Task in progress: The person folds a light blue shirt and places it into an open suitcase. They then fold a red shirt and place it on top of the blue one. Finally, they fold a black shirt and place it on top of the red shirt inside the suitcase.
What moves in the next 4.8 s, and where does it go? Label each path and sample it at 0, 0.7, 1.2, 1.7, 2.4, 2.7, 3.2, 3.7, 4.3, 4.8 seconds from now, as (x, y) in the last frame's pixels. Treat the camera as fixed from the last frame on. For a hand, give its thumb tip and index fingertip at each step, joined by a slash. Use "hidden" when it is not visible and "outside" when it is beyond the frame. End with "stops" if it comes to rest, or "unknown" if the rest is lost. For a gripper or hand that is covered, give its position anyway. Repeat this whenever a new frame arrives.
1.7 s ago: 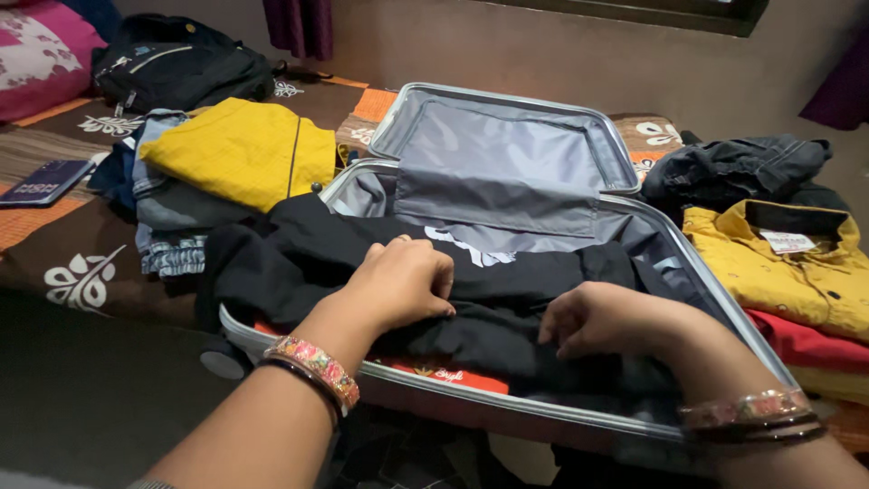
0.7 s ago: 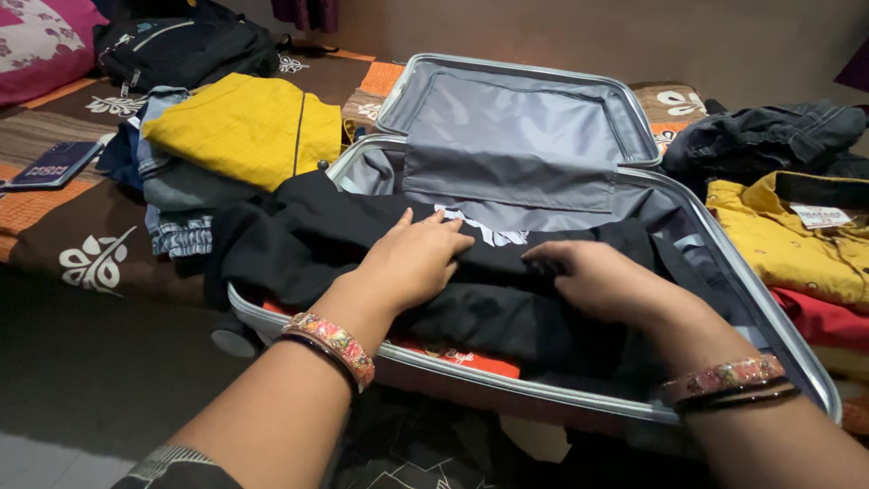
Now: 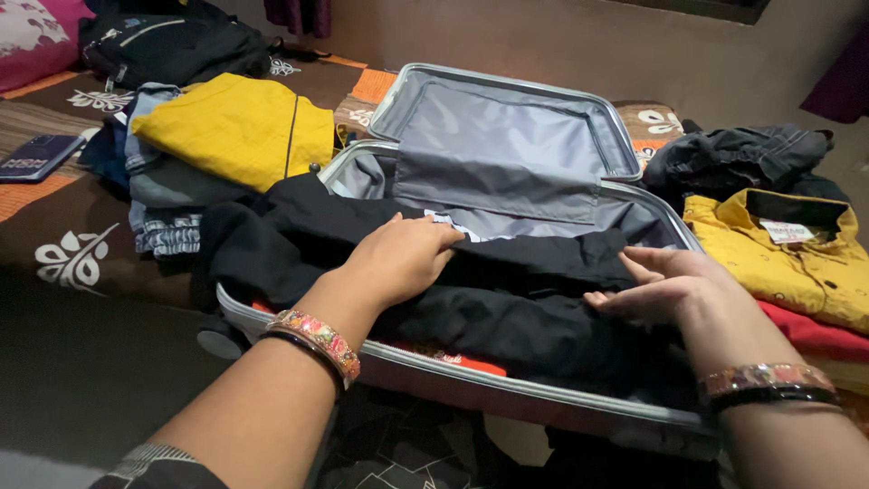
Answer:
left hand: (445, 256)/(459, 238) (427, 276)/(461, 255) (520, 246)/(519, 235) (493, 264)/(492, 232) stops
right hand: (630, 249)/(611, 247) (668, 236)/(651, 256) (627, 243)/(616, 237) (616, 248)/(614, 233) (622, 262)/(616, 239) (630, 272)/(630, 252) (572, 273)/(588, 256) (492, 298)/(485, 262) (381, 264)/(377, 218) (297, 319)/(269, 259)

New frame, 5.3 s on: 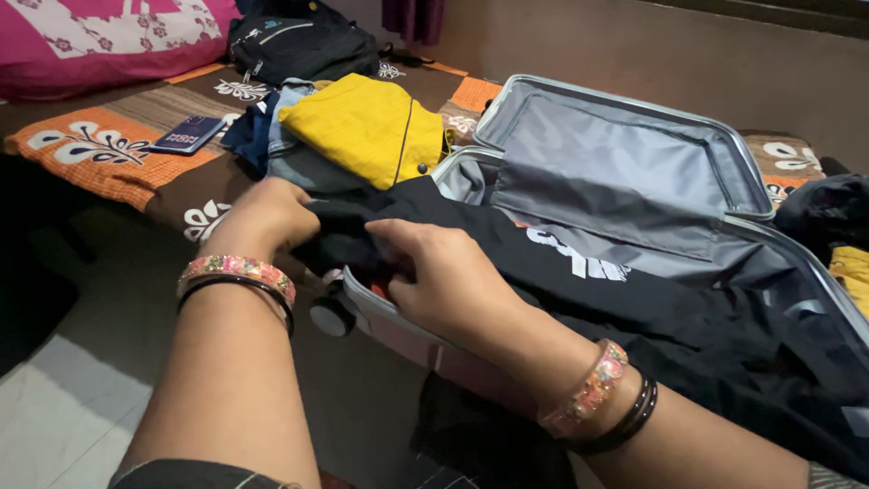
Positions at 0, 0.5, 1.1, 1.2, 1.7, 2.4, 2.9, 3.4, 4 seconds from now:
black shirt with white print: (543, 296) (539, 291) (542, 289) (541, 289) (521, 324) (566, 317) (565, 313) (568, 313) (562, 318)
left hand: (302, 232)/(308, 208) (286, 229)/(262, 225) (372, 179)/(295, 186) (368, 194)/(294, 192) (423, 150)/(414, 101) (495, 218)/(494, 211) (467, 216)/(454, 197) (446, 247)/(454, 236) (507, 237)/(512, 207)
right hand: (398, 283)/(369, 231) (404, 262)/(406, 202) (385, 288)/(397, 234) (386, 290)/(398, 233) (484, 191)/(451, 220) (584, 276)/(571, 277) (576, 264)/(558, 271) (574, 271)/(551, 278) (559, 276)/(546, 253)

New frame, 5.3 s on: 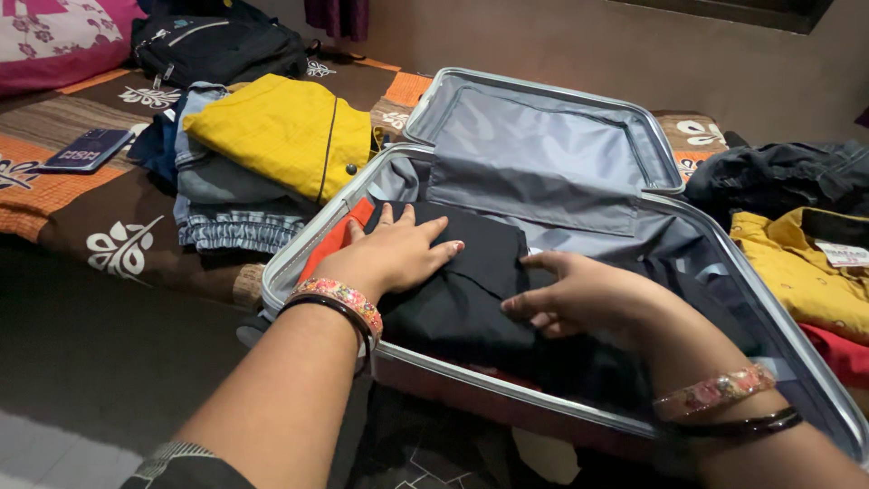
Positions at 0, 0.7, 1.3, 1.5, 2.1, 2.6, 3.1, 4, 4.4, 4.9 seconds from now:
black shirt with white print: (505, 299) (508, 302) (504, 295) (504, 298) (505, 300) (502, 300) (502, 298) (510, 283) (522, 292) (518, 293)
left hand: (457, 247)/(442, 219) (479, 278)/(466, 240) (476, 277)/(463, 237) (474, 280)/(462, 239) (472, 277)/(460, 238) (473, 274)/(461, 237) (474, 275)/(463, 237) (392, 221)/(377, 198) (387, 228)/(383, 219) (375, 236)/(388, 227)
right hand: (508, 310)/(518, 272) (522, 305)/(524, 258) (541, 360)/(509, 356) (540, 360)/(520, 333) (550, 294)/(532, 287) (519, 254)/(516, 238) (519, 260)/(510, 238) (482, 359)/(446, 296) (374, 335)/(341, 296) (376, 310)/(338, 302)

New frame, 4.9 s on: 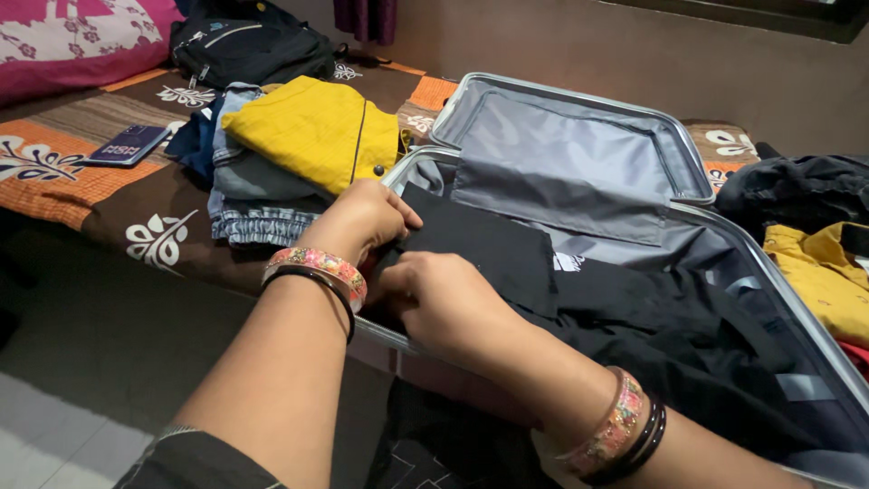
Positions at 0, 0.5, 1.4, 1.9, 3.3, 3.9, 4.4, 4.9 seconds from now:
black shirt with white print: (546, 296) (550, 293) (551, 293) (552, 294) (529, 308) (530, 303) (524, 305) (521, 302)
left hand: (403, 235)/(415, 226) (407, 216)/(416, 217) (418, 217)/(404, 227) (417, 218)/(406, 224) (422, 254)/(420, 233) (421, 254)/(423, 229) (423, 257)/(420, 235) (421, 261)/(419, 230)
right hand: (405, 307)/(369, 297) (404, 334)/(357, 269) (410, 304)/(378, 267) (430, 322)/(405, 276) (547, 270)/(539, 250) (543, 284)/(525, 249) (522, 280)/(518, 251) (524, 304)/(525, 241)

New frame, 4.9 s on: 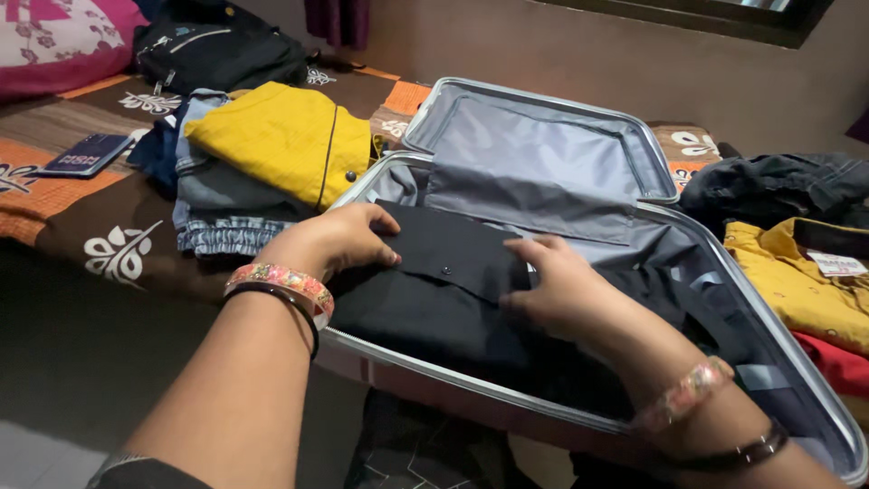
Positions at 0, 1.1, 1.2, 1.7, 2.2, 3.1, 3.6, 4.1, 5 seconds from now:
black shirt with white print: (497, 304) (588, 240) (580, 241) (504, 291) (469, 292) (461, 285) stops
left hand: (397, 267)/(395, 236) (493, 121)/(492, 113) (453, 147)/(459, 125) (375, 210)/(393, 161) (329, 227)/(329, 182) (593, 349)/(578, 310) (591, 388)/(586, 351) (585, 349)/(587, 335) (562, 310)/(577, 311)
right hand: (499, 307)/(499, 245) (562, 251)/(545, 248) (621, 232)/(607, 221) (708, 380)/(674, 362) (652, 309)/(653, 312) (639, 397)/(637, 392) (680, 395)/(672, 388) (677, 368)/(675, 368) (600, 350)/(597, 332)

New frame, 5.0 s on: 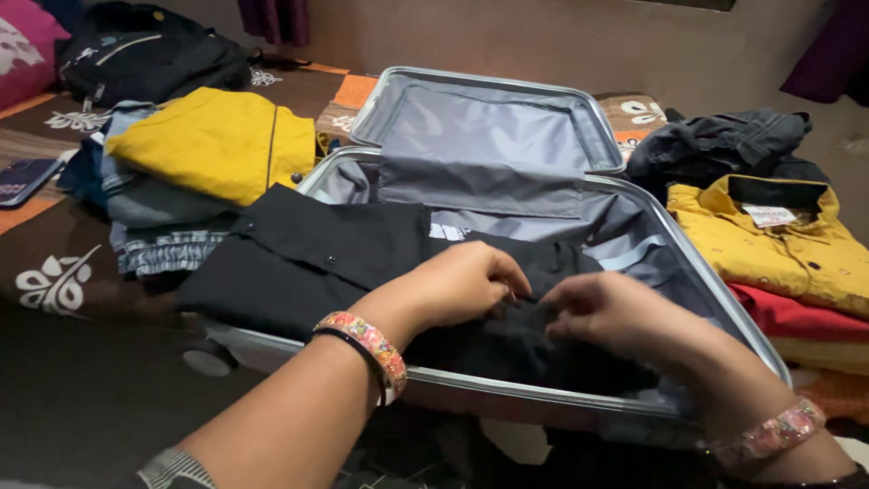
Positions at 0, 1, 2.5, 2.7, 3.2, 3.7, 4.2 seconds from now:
left hand: (505, 293)/(521, 292) (472, 297)/(482, 295) (512, 286)/(507, 282) (504, 303)/(469, 297) (496, 361)/(489, 342) (474, 301)/(487, 275) (460, 296)/(476, 300)
right hand: (546, 327)/(544, 310) (572, 312)/(564, 308) (562, 289)/(554, 281) (558, 295)/(552, 300) (554, 293)/(545, 297) (533, 337)/(534, 335) (533, 336)/(536, 335)

